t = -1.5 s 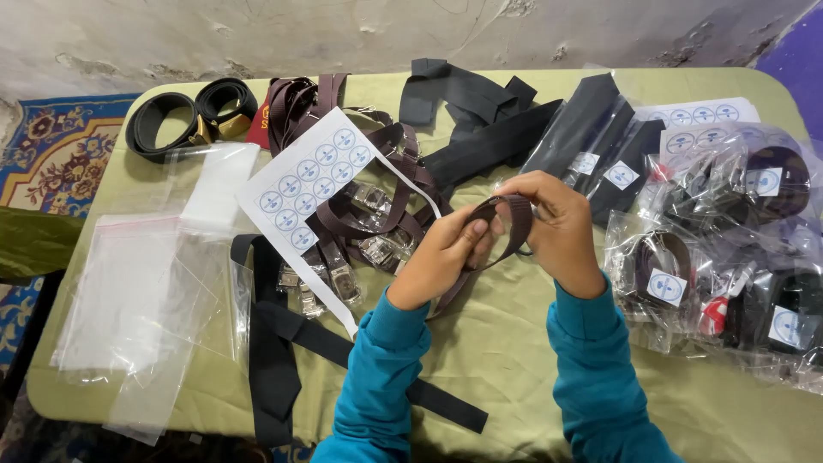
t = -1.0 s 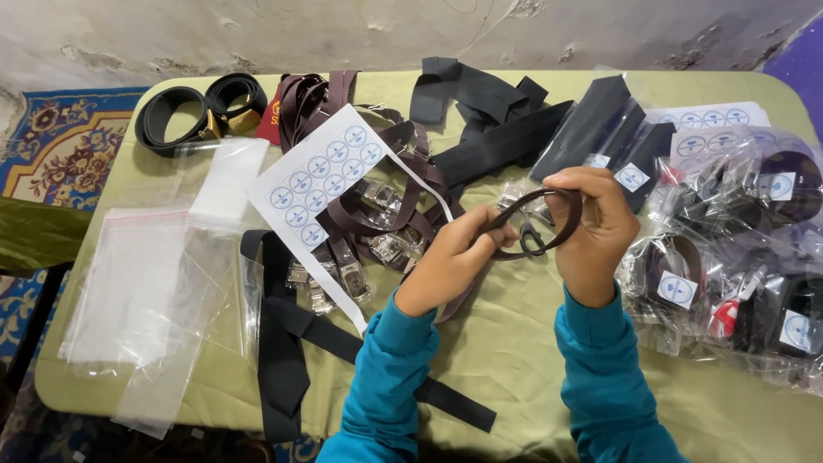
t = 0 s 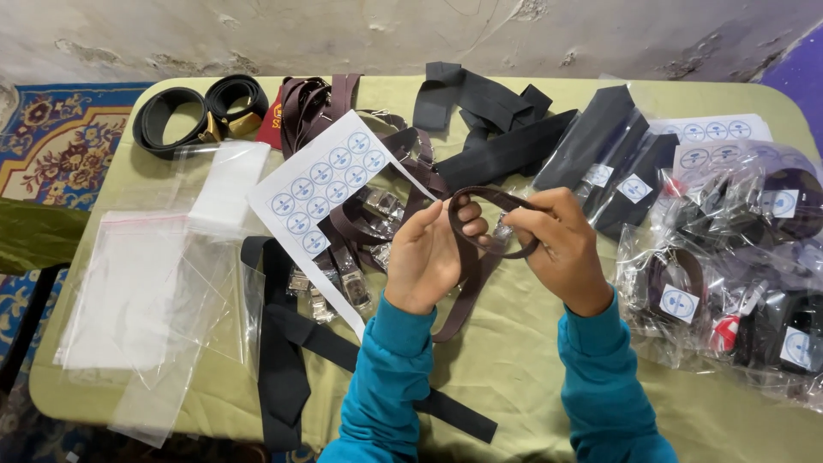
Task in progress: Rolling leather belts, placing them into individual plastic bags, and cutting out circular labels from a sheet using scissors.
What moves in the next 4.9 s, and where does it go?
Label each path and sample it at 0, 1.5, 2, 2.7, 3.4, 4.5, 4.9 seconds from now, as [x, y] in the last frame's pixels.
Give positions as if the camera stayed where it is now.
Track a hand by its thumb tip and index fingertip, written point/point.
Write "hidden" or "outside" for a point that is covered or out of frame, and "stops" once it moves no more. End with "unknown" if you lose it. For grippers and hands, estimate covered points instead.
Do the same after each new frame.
brown leather belt with silver buckle: [482, 231] [470, 207] [465, 208] [471, 205] [474, 224] [464, 215] [431, 211]
left hand: [439, 199]/[461, 196] [450, 186]/[465, 177] [443, 178]/[455, 171] [434, 176]/[457, 184] [462, 193]/[478, 205] [465, 182]/[471, 174] [388, 172]/[407, 176]
right hand: [511, 215]/[501, 216] [505, 202]/[480, 200] [496, 195]/[479, 179] [494, 193]/[476, 188] [501, 205]/[476, 210] [462, 198]/[463, 191] [447, 231]/[455, 219]

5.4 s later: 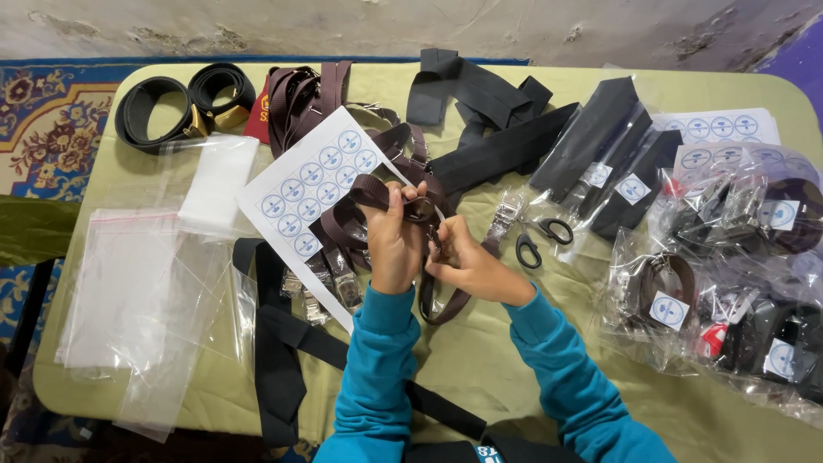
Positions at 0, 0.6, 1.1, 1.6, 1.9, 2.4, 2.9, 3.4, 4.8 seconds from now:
brown leather belt with silver buckle: [414, 219] [478, 222] [484, 244] [490, 219] [490, 188] [423, 207] [410, 225] [485, 226] [484, 231]
left hand: [394, 193]/[382, 187] [471, 208]/[479, 202] [486, 266]/[490, 239] [465, 221]/[470, 201] [454, 202]/[479, 186] [403, 189]/[414, 191] [389, 181]/[395, 190] [504, 270]/[498, 224] [480, 258]/[475, 203]
right hand: [427, 269]/[439, 240] [473, 239]/[476, 205] [483, 258]/[469, 222] [494, 227]/[497, 205] [500, 198]/[514, 182] [459, 247]/[433, 202] [488, 265]/[479, 262] [504, 235]/[500, 186] [508, 239]/[504, 211]

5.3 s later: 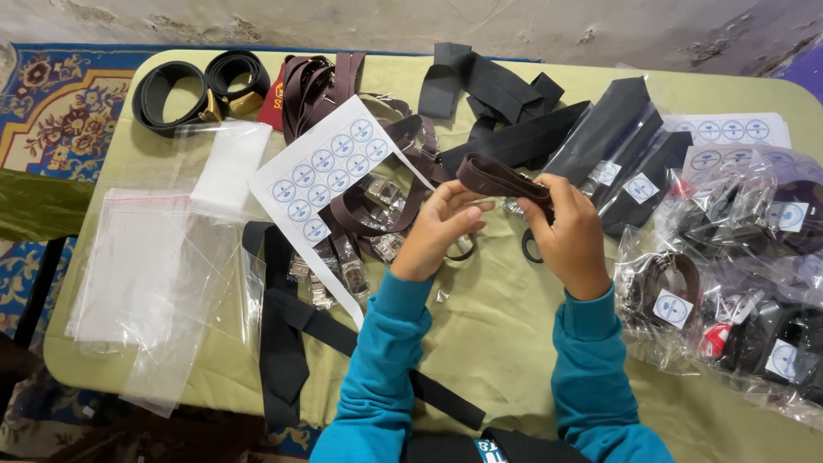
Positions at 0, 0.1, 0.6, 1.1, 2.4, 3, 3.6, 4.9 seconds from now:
brown leather belt with silver buckle: [502, 181] [484, 186] [444, 199] [455, 201] [445, 202] [453, 187] [415, 193] [380, 191]
left hand: [480, 211]/[474, 181] [493, 214]/[483, 184] [464, 186]/[476, 196] [455, 189]/[450, 168] [462, 196]/[456, 179] [478, 196]/[474, 176] [417, 183]/[430, 185] [380, 178]/[394, 178]
right hand: [515, 201]/[533, 185] [493, 211]/[514, 188] [453, 235]/[469, 219] [468, 220]/[482, 204] [463, 220]/[474, 198] [466, 210]/[483, 202] [452, 241]/[448, 199] [489, 218]/[483, 217]

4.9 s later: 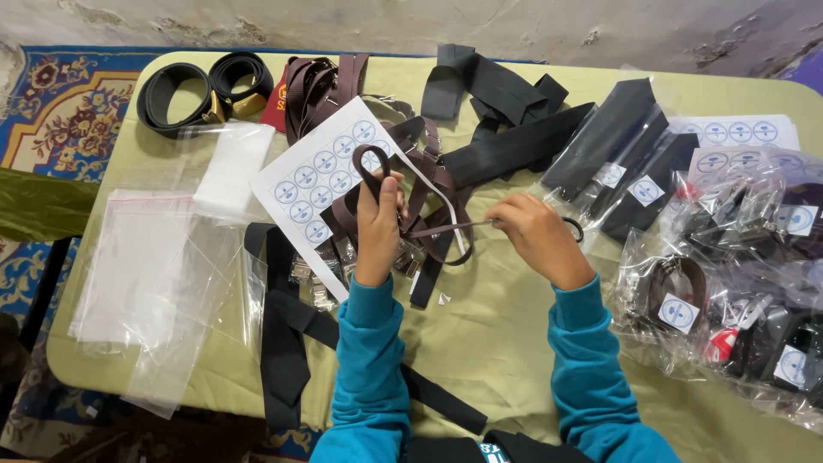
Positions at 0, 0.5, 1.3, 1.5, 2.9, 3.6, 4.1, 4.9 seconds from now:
brown leather belt with silver buckle: [386, 190] [471, 215] [470, 223] [469, 215] [449, 204] [493, 215] [491, 223] [460, 207]
left hand: [387, 178]/[401, 178] [481, 231]/[473, 218] [476, 246]/[460, 227] [476, 230]/[457, 224] [449, 195]/[461, 201] [499, 234]/[493, 228] [478, 247]/[473, 243] [452, 226]/[444, 197]
right hand: [495, 218]/[489, 218] [506, 199]/[483, 188] [507, 202]/[477, 197] [510, 201]/[480, 186] [508, 220]/[525, 207] [510, 216]/[519, 199] [537, 218]/[491, 174] [490, 210]/[484, 192]

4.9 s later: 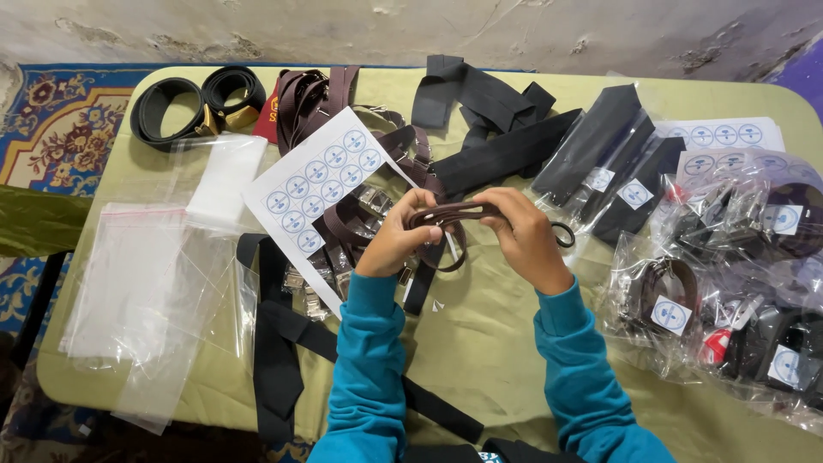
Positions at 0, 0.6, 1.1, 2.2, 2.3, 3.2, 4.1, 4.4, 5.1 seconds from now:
brown leather belt with silver buckle: [450, 213] [414, 205] [394, 196] [445, 197] [444, 198] [459, 213] [457, 216] [456, 214] [484, 224]
left hand: [442, 233]/[435, 204] [411, 195]/[425, 187] [391, 184]/[413, 179] [446, 200]/[454, 191] [448, 200]/[458, 183] [457, 205]/[435, 185] [471, 207]/[454, 185] [459, 204]/[442, 183] [453, 210]/[436, 188]
right hand: [479, 217]/[473, 199] [440, 236]/[429, 205] [458, 236]/[448, 221] [472, 206]/[471, 193] [461, 215]/[469, 191] [479, 217]/[489, 186] [483, 197]/[470, 196] [505, 193]/[483, 192] [503, 191]/[491, 191]

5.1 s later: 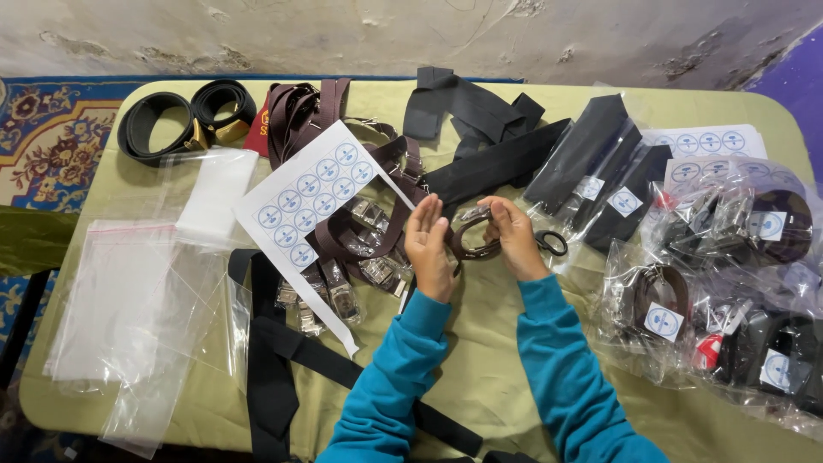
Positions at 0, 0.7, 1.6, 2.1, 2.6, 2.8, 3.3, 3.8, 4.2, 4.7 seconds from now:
clear plastic bag: [168, 311] [168, 311] [112, 285] [53, 316] [161, 237] [314, 172] [423, 144] [410, 140] [416, 158] [429, 172]
left hand: [445, 219]/[428, 197] [155, 284]/[140, 268] [150, 303]/[91, 316] [94, 288]/[50, 321] [159, 231]/[50, 305] [321, 198]/[211, 188] [377, 168]/[364, 159] [396, 182]/[382, 169] [391, 190]/[393, 174] [408, 188]/[391, 184]
right hand: [495, 200]/[482, 200] [486, 207]/[476, 204] [484, 210]/[476, 204] [484, 209]/[476, 203] [487, 208]/[478, 204] [489, 204]/[480, 200] [490, 202]/[480, 199] [495, 196]/[485, 192] [498, 194]/[486, 191] [510, 190]/[494, 188]

